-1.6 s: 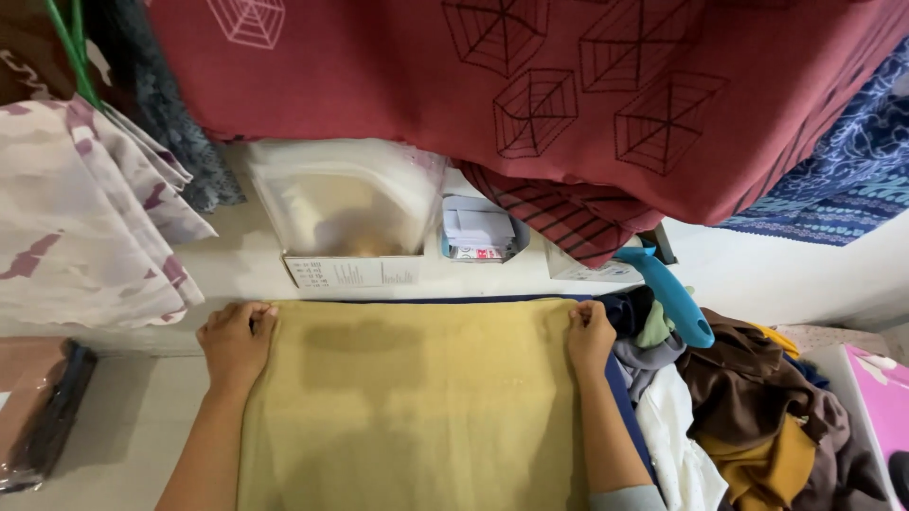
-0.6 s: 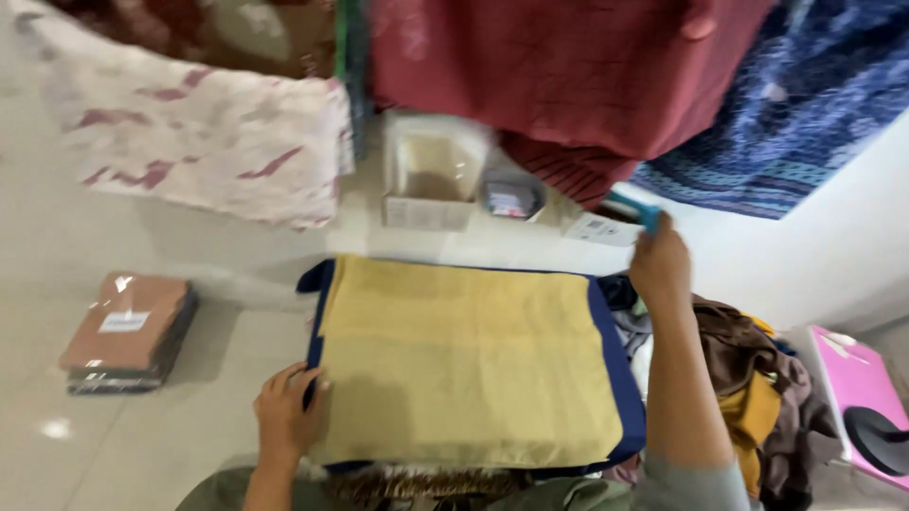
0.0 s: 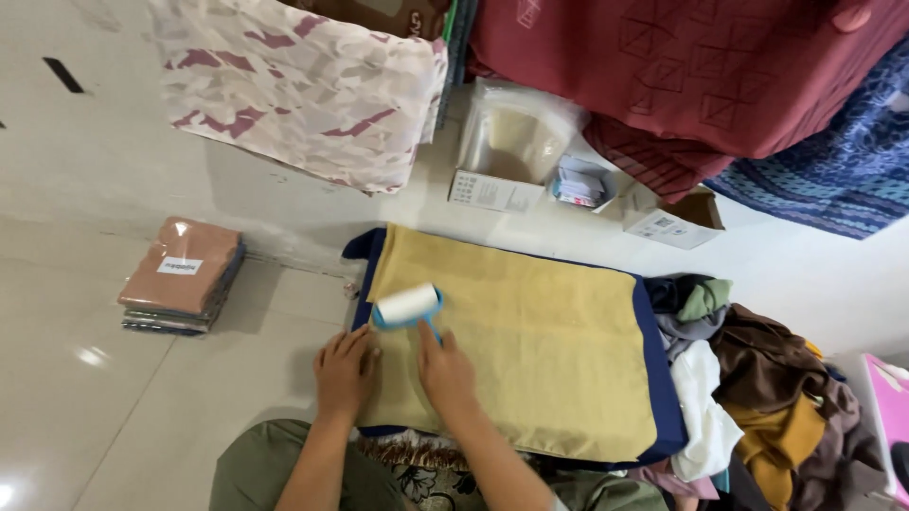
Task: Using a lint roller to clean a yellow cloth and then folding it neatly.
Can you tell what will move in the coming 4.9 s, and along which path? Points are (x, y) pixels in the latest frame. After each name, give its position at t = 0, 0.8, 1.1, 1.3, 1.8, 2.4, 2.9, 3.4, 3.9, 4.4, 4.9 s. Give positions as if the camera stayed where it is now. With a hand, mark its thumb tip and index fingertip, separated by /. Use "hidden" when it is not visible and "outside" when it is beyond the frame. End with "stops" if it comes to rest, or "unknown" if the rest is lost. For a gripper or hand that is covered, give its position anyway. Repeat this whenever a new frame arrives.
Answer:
blue-handled lint roller: (419, 318) (469, 423) (460, 313) (448, 262) (493, 442) (500, 270) (535, 458) (543, 278) (587, 467) (586, 290) (637, 462)
left hand: (377, 354)/(372, 332) (392, 342)/(384, 330) (413, 327)/(402, 295) (413, 330)/(401, 297) (417, 331)/(403, 297) (413, 330)/(400, 296) (414, 334)/(398, 299) (409, 333)/(396, 298) (415, 336)/(400, 300) (410, 338)/(396, 301) (409, 345)/(396, 306)
right hand: (424, 348)/(423, 319) (470, 463)/(474, 434) (458, 352)/(463, 320) (442, 293)/(449, 265) (515, 489)/(507, 455) (499, 297)/(507, 274) (548, 504)/(549, 500) (544, 306)/(553, 283) outside/(604, 478) (591, 315)/(597, 294) outside/(651, 473)

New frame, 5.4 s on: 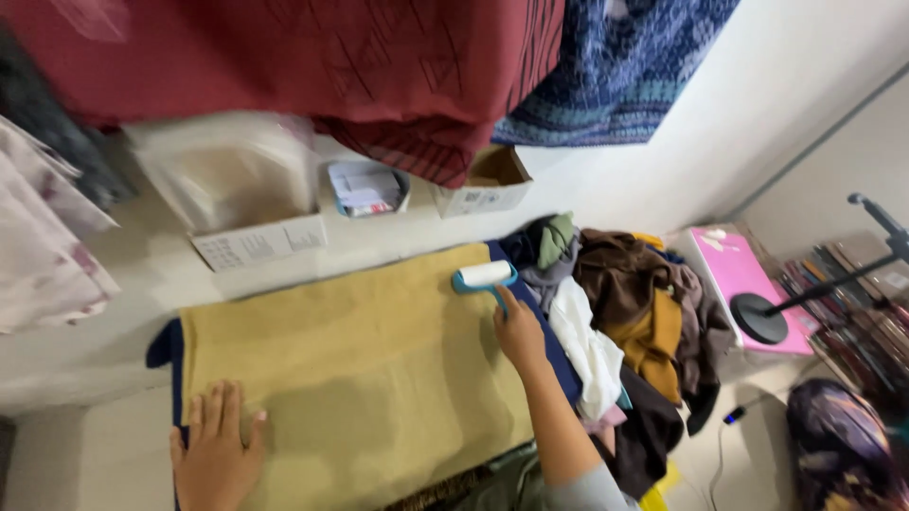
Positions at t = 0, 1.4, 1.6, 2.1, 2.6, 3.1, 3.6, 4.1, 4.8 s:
yellow cloth: (355, 383) (373, 392) (366, 387) (375, 389) (371, 375) (358, 329) (360, 359) stops
blue-handled lint roller: (490, 285) (511, 192) (511, 192) (511, 192) (511, 192) (511, 192) (511, 192) (511, 192) (444, 319)
left hand: (263, 422)/(228, 385) outside outside outside outside (102, 393)/(102, 417) (184, 506)/outside (218, 463)/(201, 453) (225, 438)/(219, 408)
right hand: (499, 313)/(500, 289) (560, 317)/(550, 324) (554, 389)/(557, 395) (546, 411)/(556, 400) (554, 356)/(553, 349) (563, 263)/(563, 255) (525, 364)/(526, 358) (571, 249)/(567, 258) (477, 338)/(475, 312)

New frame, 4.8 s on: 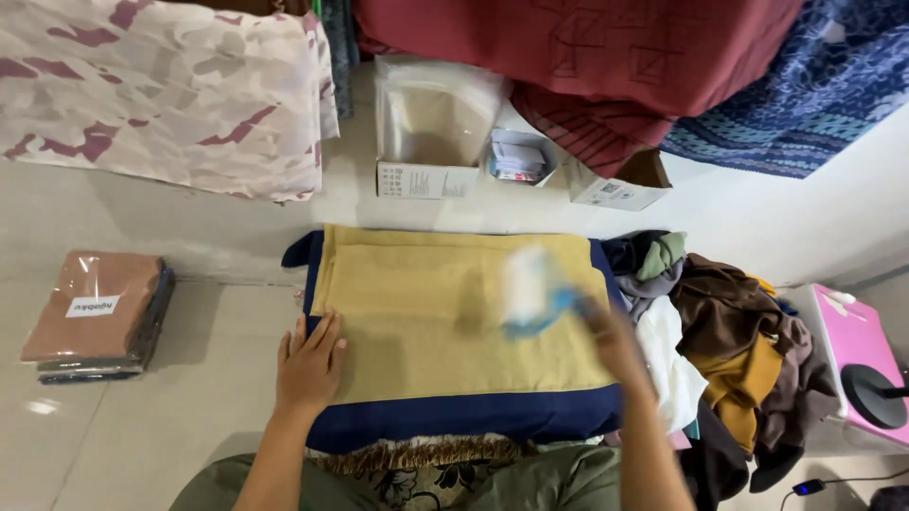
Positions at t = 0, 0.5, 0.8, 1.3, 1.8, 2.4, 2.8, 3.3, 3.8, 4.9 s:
yellow cloth: (462, 315) (462, 315) (462, 315) (462, 315) (462, 315) (462, 315) (462, 315) (464, 311) (456, 298) (446, 318)
blue-handled lint roller: (547, 295) (421, 344) (588, 336) (450, 361) (555, 351) (682, 252) (662, 174) (654, 187) stops
left hand: (342, 342)/(338, 317) (339, 342)/(336, 316) (340, 346)/(340, 317) (366, 341)/(366, 314) (373, 346)/(371, 316) (369, 347)/(367, 310) (364, 357)/(362, 333) (334, 375)/(331, 374) (341, 349)/(327, 331) (291, 361)/(299, 358)
right hand: (578, 320)/(582, 295) (473, 336)/(436, 336) (631, 347)/(603, 332) (508, 358)/(471, 349) (609, 359)/(566, 348) (715, 304)/(718, 261) (683, 210)/(692, 188) (586, 394)/(583, 368) (604, 357)/(603, 354) (613, 353)/(611, 350)

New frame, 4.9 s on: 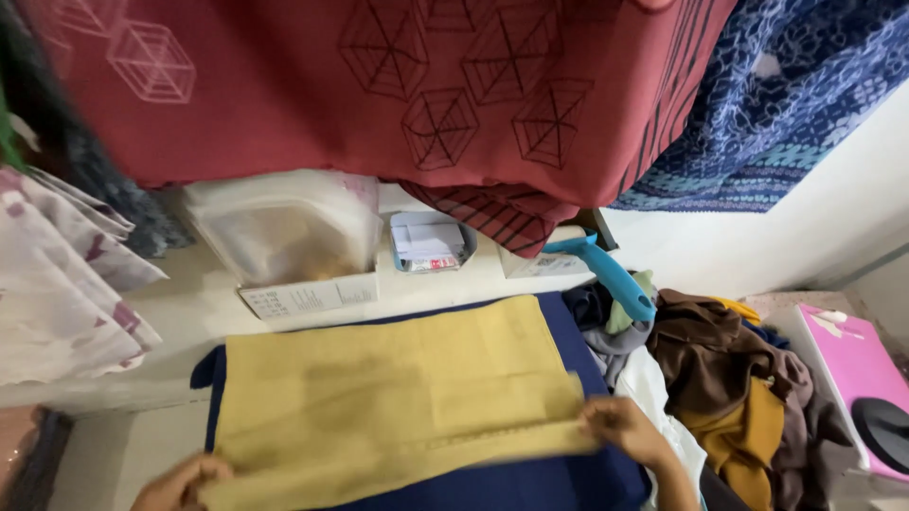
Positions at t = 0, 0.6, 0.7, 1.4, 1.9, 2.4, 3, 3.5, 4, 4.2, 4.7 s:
yellow cloth: (395, 405) (390, 410) (391, 409) (394, 418) (406, 410) (413, 500) (411, 485) (395, 403) (409, 425) stops
blue-handled lint roller: (594, 258) (594, 258) (594, 258) (594, 258) (594, 258) (594, 258) (594, 258) (594, 258) (594, 258) (594, 258) (588, 231)
left hand: (216, 483)/(226, 477) (238, 362)/(229, 369) (250, 349)/(235, 354) (251, 354)/(242, 355) (264, 401)/(255, 391) (235, 473)/(230, 460) (234, 450)/(223, 444) (249, 351)/(238, 354) (295, 377)/(278, 337) (299, 380)/(276, 340) (214, 425)/(205, 399)
right hand: (585, 430)/(581, 427) (534, 317)/(533, 314) (519, 316)/(524, 314) (517, 322)/(517, 324) (533, 359)/(536, 350) (583, 418)/(583, 412) (576, 384)/(576, 378) (524, 305)/(529, 307) (474, 342)/(479, 312) (500, 340)/(509, 307) (608, 256)/(617, 224)

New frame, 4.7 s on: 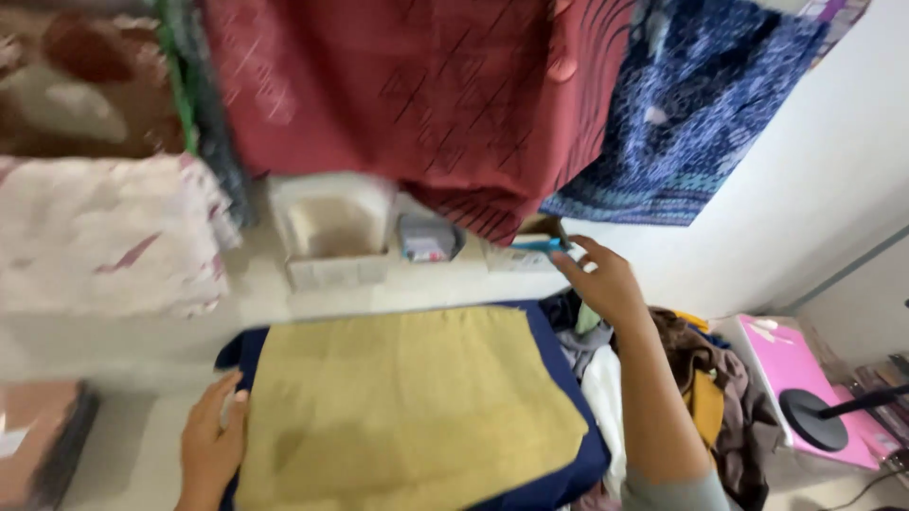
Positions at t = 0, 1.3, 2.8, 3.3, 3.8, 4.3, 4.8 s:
blue-handled lint roller: (551, 246) (327, 407) (399, 330) (459, 457) (437, 325) (509, 418) (480, 336)
left hand: (248, 402)/(242, 381) (281, 450)/(280, 438) (274, 461)/(273, 447) (278, 462)/(276, 449) (273, 462)/(272, 449) stops
right hand: (566, 263)/(573, 241) (342, 452)/(338, 411) (401, 362)/(409, 334) outside/(478, 468) (444, 354)/(450, 328) (523, 466)/(528, 426) (488, 369)/(493, 342)

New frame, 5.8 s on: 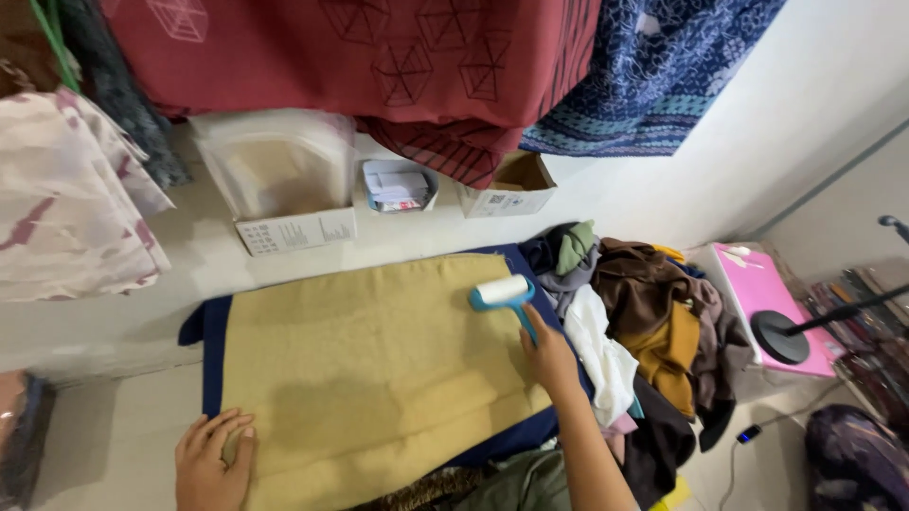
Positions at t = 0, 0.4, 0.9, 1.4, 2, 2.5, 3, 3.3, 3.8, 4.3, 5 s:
yellow cloth: (381, 379) (381, 379) (381, 379) (384, 364) (381, 350) (381, 356) (389, 372) (403, 411) (413, 454) stops
blue-handled lint roller: (508, 302) (548, 327) (539, 195) (531, 198) (531, 198) (531, 198) (531, 198) (531, 198) (531, 198) (531, 198) (533, 257)
left hand: (249, 434)/(244, 421) (254, 434)/(248, 421) (256, 436)/(249, 421) (283, 510)/(279, 463) (253, 387)/(245, 384) (279, 478)/(267, 428) (231, 482)/(244, 450) outside outside outside outside/(200, 504)
right hand: (523, 335)/(527, 307) (571, 366)/(575, 333) (552, 228)/(569, 196) (536, 415)/(524, 386) (501, 333)/(507, 334) (510, 402)/(504, 375) (546, 391)/(540, 384) (580, 443)/(574, 432) (578, 509)/(571, 491) (585, 309)/(595, 310) (559, 323)/(560, 286)

